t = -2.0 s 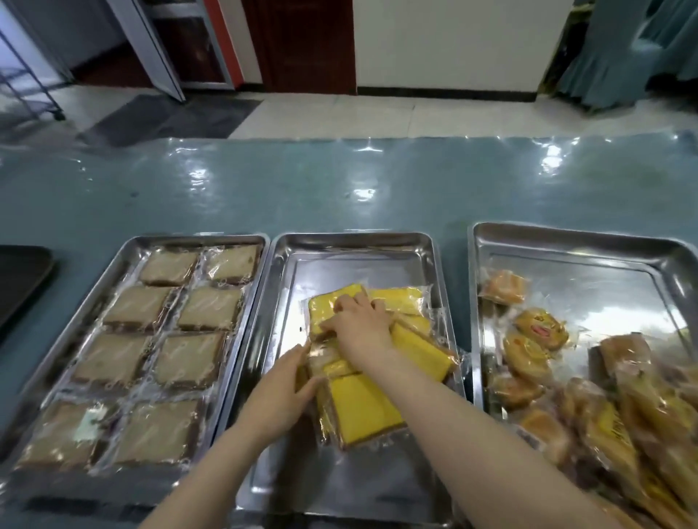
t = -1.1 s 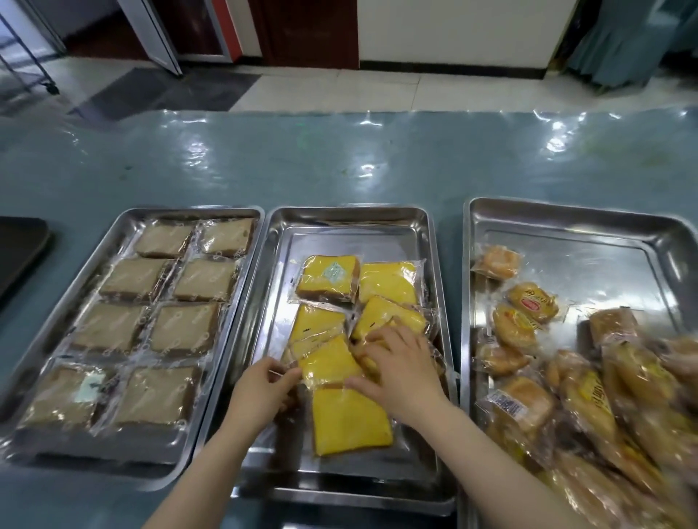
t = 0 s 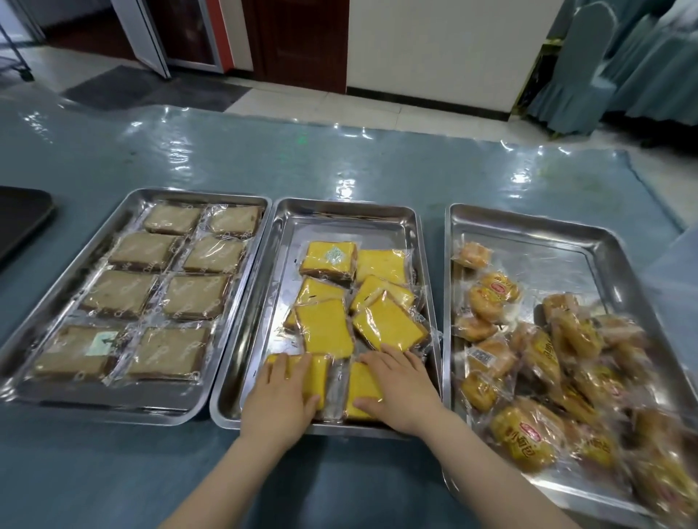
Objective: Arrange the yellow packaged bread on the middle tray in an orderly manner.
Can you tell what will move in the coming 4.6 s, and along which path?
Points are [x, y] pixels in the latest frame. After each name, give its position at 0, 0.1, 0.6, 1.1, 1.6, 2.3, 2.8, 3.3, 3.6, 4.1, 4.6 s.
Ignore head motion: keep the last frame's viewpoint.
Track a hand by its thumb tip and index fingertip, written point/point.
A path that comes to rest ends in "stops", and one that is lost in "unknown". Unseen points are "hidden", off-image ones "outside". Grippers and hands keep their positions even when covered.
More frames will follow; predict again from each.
yellow packaged bread slice with label: [328, 260] [328, 260] [328, 260] [328, 260] [328, 260] [328, 260] [328, 260] [328, 260] [328, 260] [328, 260] [325, 226]
yellow packaged bread slice: [382, 266] [382, 266] [382, 266] [382, 266] [382, 266] [382, 266] [382, 266] [382, 266] [382, 266] [382, 266] [373, 231]
yellow packaged bread slice: [316, 294] [316, 294] [316, 294] [320, 254] [316, 267] [316, 267] [316, 267] [313, 264] [311, 277] stops
yellow packaged bread slice: [382, 292] [382, 292] [382, 292] [378, 250] [376, 258] [376, 258] [376, 258] [375, 273] [376, 285] [375, 284] [370, 288]
yellow packaged bread slice: [324, 327] [324, 327] [321, 314] [316, 298] [300, 330] stops
yellow packaged bread slice: [388, 323] [388, 323] [375, 293] [376, 273] [379, 312] [376, 334] stops
left hand: [318, 389]/[305, 345] [319, 387]/[308, 345] [343, 332]/[335, 291] [333, 311]/[329, 274] [307, 356]/[293, 326] [321, 364]/[305, 323] [326, 318]/[310, 277] [333, 296]/[326, 263] [304, 289]/[317, 284] [321, 294]/[318, 277] [337, 246]/[334, 216]
right hand: [353, 395]/[356, 350] [358, 368]/[361, 338] [367, 317]/[368, 290] [382, 294]/[367, 270] [361, 349]/[367, 316] [360, 369]/[371, 331] [369, 303]/[375, 278] [355, 300]/[365, 271] [358, 311]/[364, 284] [351, 286]/[360, 262] [362, 247]/[367, 224]

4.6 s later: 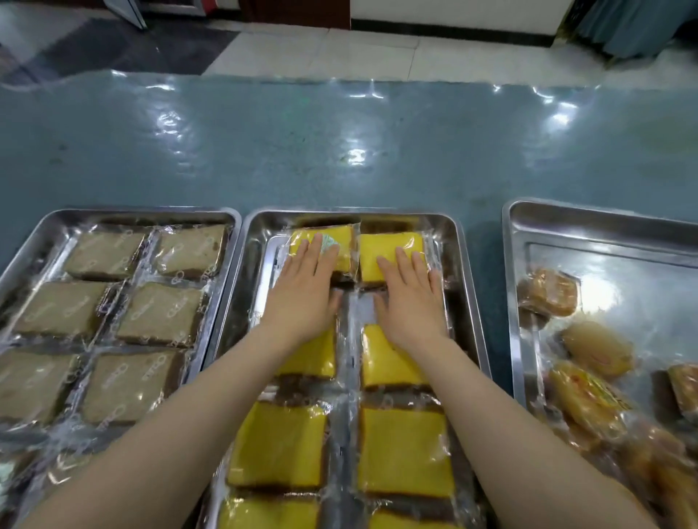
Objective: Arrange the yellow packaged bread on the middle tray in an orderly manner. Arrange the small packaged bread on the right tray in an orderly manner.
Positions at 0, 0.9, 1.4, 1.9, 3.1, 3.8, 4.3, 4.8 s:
yellow packaged bread slice with label: [322, 251] [318, 259] [314, 270] stops
yellow packaged bread slice: [392, 255] [390, 255] [395, 271] [395, 280] stops
small packaged bun: hidden hidden hidden hidden outside [645, 494] outside outside
small packaged bun: hidden hidden hidden hidden outside [562, 460] stops
left hand: [339, 287]/[333, 241] [316, 266]/[314, 233] [327, 287]/[314, 246] [320, 366]/[315, 299] outside outside outside outside
right hand: [376, 287]/[383, 249] [376, 290]/[381, 249] [379, 285]/[383, 276] [419, 361]/[413, 349] outside outside/[669, 466] outside outside

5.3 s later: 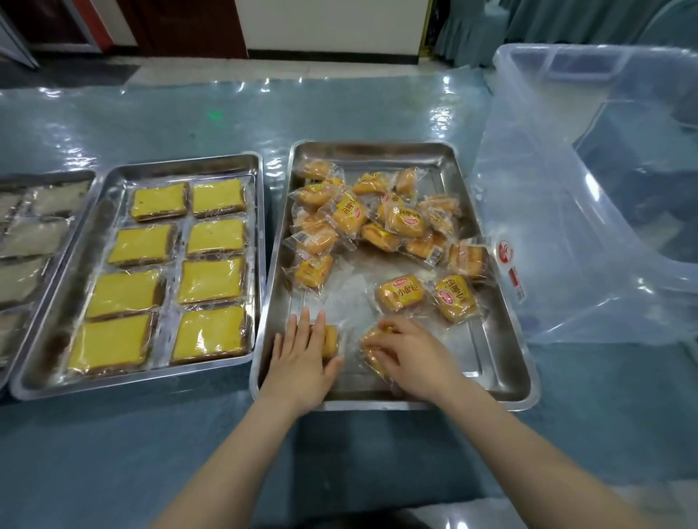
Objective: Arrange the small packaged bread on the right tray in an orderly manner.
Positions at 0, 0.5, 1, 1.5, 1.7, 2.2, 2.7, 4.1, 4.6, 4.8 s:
small packaged bun: [321, 341] [316, 345] [302, 351] [304, 358] [307, 360] [319, 357] stops
small packaged bun: [381, 351] [386, 361] [374, 360] [371, 365] [371, 366] [382, 366] [386, 360] stops
small packaged bun: [455, 298] [455, 298] [455, 298] [455, 298] [455, 298] [446, 329] [456, 356] [465, 362] stops
small packaged bun: [400, 292] [400, 292] [400, 292] [400, 292] [400, 292] [400, 292] [400, 292] [385, 291] [368, 300] [369, 299]
left hand: [340, 351]/[319, 308] [338, 365]/[331, 319] [331, 371]/[331, 327] [328, 372]/[325, 326] [330, 371]/[323, 326] [359, 359]/[384, 330] [393, 366]/[393, 336] [335, 276]/[339, 250] [342, 295]/[344, 267] [330, 293]/[329, 252]
right hand: [372, 349]/[363, 340] [389, 371]/[389, 333] [352, 371]/[377, 330] [367, 351]/[393, 326] [422, 341]/[419, 321] [442, 316]/[449, 306] [445, 355]/[449, 334] [391, 294]/[379, 280] [353, 331]/[352, 288] [352, 343]/[350, 295]

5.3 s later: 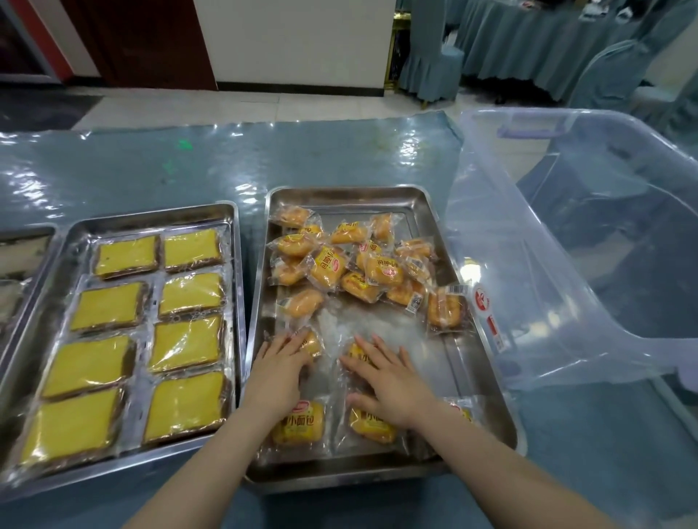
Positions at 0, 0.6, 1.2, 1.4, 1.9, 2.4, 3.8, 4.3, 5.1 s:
small packaged bun: [305, 346] [291, 374] hidden hidden hidden hidden [304, 381] stops
small packaged bun: [445, 309] [445, 309] [442, 307] [437, 314] [422, 356] [436, 352] [445, 366] stops
small packaged bun: [303, 303] [303, 303] [303, 303] [303, 303] [303, 303] [303, 303] [310, 312] [322, 323] [299, 334]
left hand: [297, 372]/[316, 365] [339, 403]/[320, 354] [335, 404]/[332, 357] [335, 403]/[332, 356] [334, 403]/[332, 358] [333, 402]/[331, 357] [329, 358]/[323, 311] [315, 333]/[316, 295] [280, 309]/[297, 314]
right hand: [347, 393]/[341, 352] [352, 381]/[341, 349] [441, 336]/[431, 297] [430, 336]/[425, 304] [444, 345]/[454, 327] [430, 353]/[435, 328] [364, 374]/[351, 342] [360, 334]/[352, 306] [306, 324]/[312, 310]

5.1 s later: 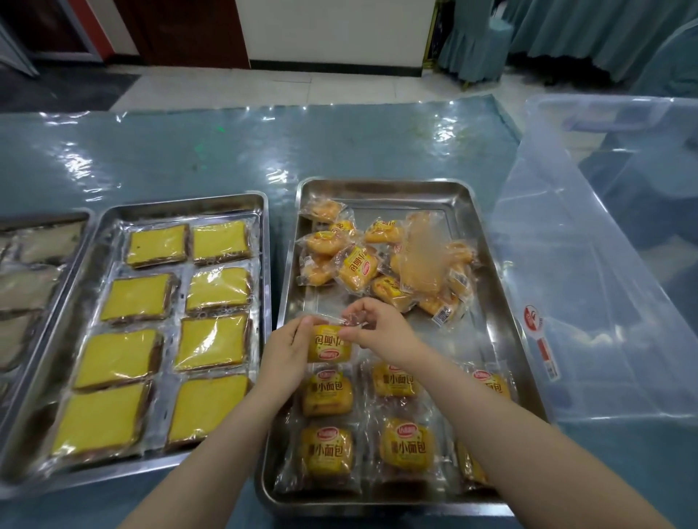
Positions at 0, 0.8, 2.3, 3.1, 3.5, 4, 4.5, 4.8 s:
small packaged bun: [328, 342] [326, 317] [328, 325] [325, 326] [327, 326] stops
small packaged bun: [358, 268] [358, 268] [358, 267] [393, 338] [388, 331] stops
small packaged bun: [392, 292] [392, 292] [392, 292] [392, 292] [392, 292] [392, 292] [383, 290] [418, 300]
left hand: [309, 315]/[327, 322] [323, 320]/[315, 298] [312, 354]/[324, 324] [324, 342]/[323, 308] [324, 345]/[324, 312] [322, 349]/[323, 317] stops
right hand: [336, 332]/[343, 317] [349, 305]/[360, 304] [352, 285]/[367, 254] [420, 356]/[385, 345] [390, 339]/[380, 313] [390, 349]/[368, 313] [387, 299]/[393, 283] [440, 306]/[437, 289]

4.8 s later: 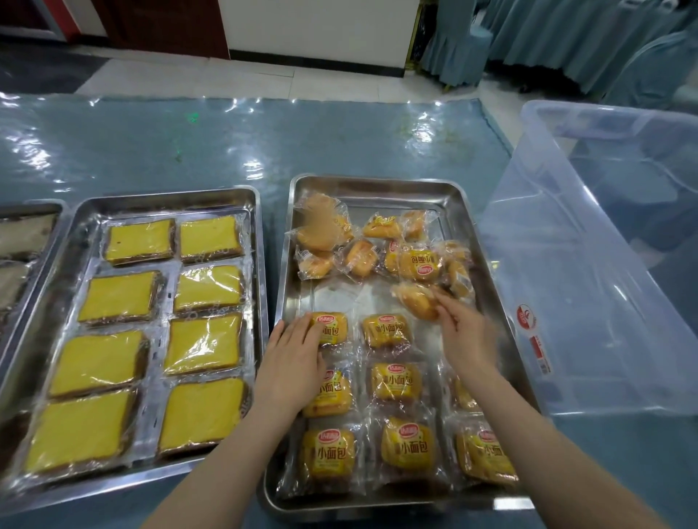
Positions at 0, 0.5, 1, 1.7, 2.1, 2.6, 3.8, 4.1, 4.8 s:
small packaged bun: [418, 300] [469, 339] [462, 329] [450, 315] stops
small packaged bun: hidden hidden [426, 293] [359, 288] [323, 292] [329, 294] stops
small packaged bun: [419, 264] [419, 264] [419, 264] [419, 264] [419, 264] [412, 260] [372, 291] [373, 293] [379, 299]
small packaged bun: [434, 303] [434, 303] [434, 303] [434, 303] [434, 303] [434, 303] [434, 303] [434, 303] [422, 277]
left hand: [321, 350]/[323, 320] [321, 349]/[322, 315] [323, 349]/[324, 315] [339, 322]/[330, 290] [325, 322]/[329, 293] [344, 315]/[328, 279] stops
right hand: [439, 305]/[435, 289] [427, 359]/[432, 322] [427, 316]/[429, 293] [367, 277]/[360, 280] [326, 274]/[322, 273] [399, 282]/[406, 243] [348, 319]/[361, 280] [359, 305]/[363, 281] [431, 267]/[432, 266]

